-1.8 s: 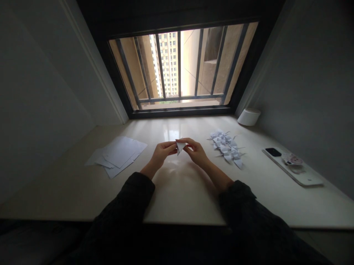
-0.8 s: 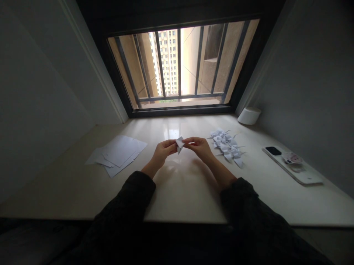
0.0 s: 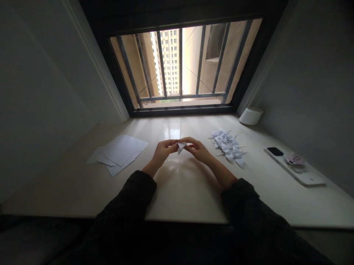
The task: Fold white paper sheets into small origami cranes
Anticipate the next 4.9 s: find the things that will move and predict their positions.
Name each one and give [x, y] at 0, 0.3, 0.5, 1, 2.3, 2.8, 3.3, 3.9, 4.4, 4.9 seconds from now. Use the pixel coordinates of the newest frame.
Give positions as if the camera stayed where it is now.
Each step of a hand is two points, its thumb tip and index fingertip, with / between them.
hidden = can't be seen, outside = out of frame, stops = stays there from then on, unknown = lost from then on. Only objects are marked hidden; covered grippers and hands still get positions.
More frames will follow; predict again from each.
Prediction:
left hand: [180, 144]/[181, 141] [179, 143]/[180, 141] [179, 143]/[180, 141] [180, 144]/[178, 142] [183, 146]/[183, 145] [177, 141]/[178, 142] [179, 142]/[178, 141] [175, 140]/[176, 138] [173, 137]/[175, 138] [170, 137]/[173, 137]
right hand: [183, 146]/[178, 141] [184, 144]/[182, 141] [184, 144]/[184, 142] [185, 145]/[185, 142] [184, 142]/[183, 140] [180, 144]/[179, 146] [180, 145]/[179, 150] stops

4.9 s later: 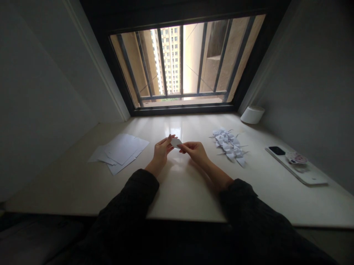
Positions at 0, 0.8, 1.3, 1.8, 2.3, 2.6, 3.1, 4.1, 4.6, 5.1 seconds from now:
left hand: [172, 136]/[174, 136] [166, 133]/[172, 136] [176, 138]/[178, 140] [169, 134]/[171, 133] [177, 137]/[178, 137] [175, 137]/[176, 137] [171, 135]/[174, 136] [179, 141]/[179, 141] [175, 138]/[177, 141] [175, 137]/[178, 139]
right hand: [179, 145]/[178, 148] [178, 147]/[178, 150] [180, 144]/[179, 147] [180, 145]/[179, 148] [178, 144]/[177, 147] [179, 144]/[177, 146] [178, 145]/[177, 147] [182, 141]/[181, 144] [182, 141]/[181, 143] [180, 146]/[179, 140]

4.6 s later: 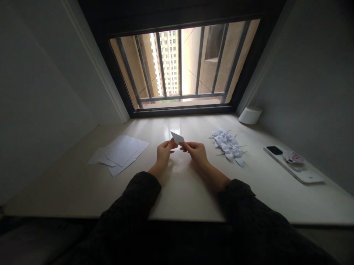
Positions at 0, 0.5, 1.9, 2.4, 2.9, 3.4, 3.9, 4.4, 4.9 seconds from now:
left hand: [175, 139]/[177, 143] [175, 138]/[178, 140] [175, 139]/[177, 140] [174, 137]/[175, 135] [179, 142]/[176, 134] [180, 144]/[177, 135] [183, 149]/[183, 142] [185, 151]/[185, 144] [183, 149]/[182, 143]
right hand: [182, 142]/[181, 144] [180, 147]/[179, 141] [179, 149]/[182, 138] [182, 144]/[181, 143] [180, 145]/[181, 145] [183, 144]/[184, 144] [186, 146]/[183, 139] [187, 144]/[186, 145] [188, 143]/[187, 142]

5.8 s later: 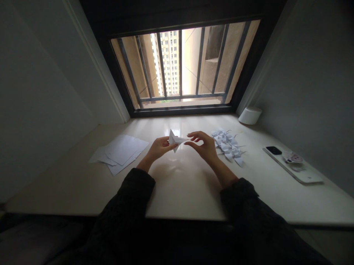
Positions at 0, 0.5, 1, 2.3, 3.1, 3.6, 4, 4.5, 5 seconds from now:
folded white origami paper: [175, 140] [176, 141] [175, 140] [178, 140] [180, 142] [181, 141] [182, 141] [181, 140] [183, 138]
left hand: [178, 147]/[179, 139] [178, 147]/[179, 141] [178, 144]/[179, 138] [178, 145]/[178, 135] [179, 144]/[180, 137] [181, 148]/[179, 134] [180, 147]/[182, 143] [184, 149]/[184, 147] [184, 149]/[182, 141]

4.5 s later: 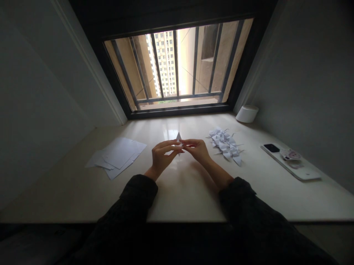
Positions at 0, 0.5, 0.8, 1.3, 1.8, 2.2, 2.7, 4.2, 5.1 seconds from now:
left hand: [182, 152]/[182, 149] [182, 151]/[180, 143] [179, 145]/[180, 141] [178, 144]/[179, 141] [177, 145]/[180, 143] [176, 144]/[179, 141] [178, 146]/[177, 137] [179, 145]/[176, 139] [179, 146]/[178, 142]

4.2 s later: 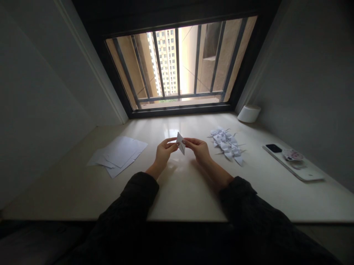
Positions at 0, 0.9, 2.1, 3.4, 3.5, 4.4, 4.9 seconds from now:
left hand: [180, 143]/[177, 138] [180, 145]/[179, 141] [177, 142]/[178, 144] [172, 139]/[174, 141] [171, 139]/[173, 141] [179, 143]/[180, 146] [174, 140]/[175, 141]
right hand: [184, 142]/[184, 139] [183, 143]/[183, 140] [179, 147]/[180, 150] [177, 148]/[180, 153] [176, 148]/[179, 153] [179, 144]/[180, 150] [176, 149]/[180, 155]

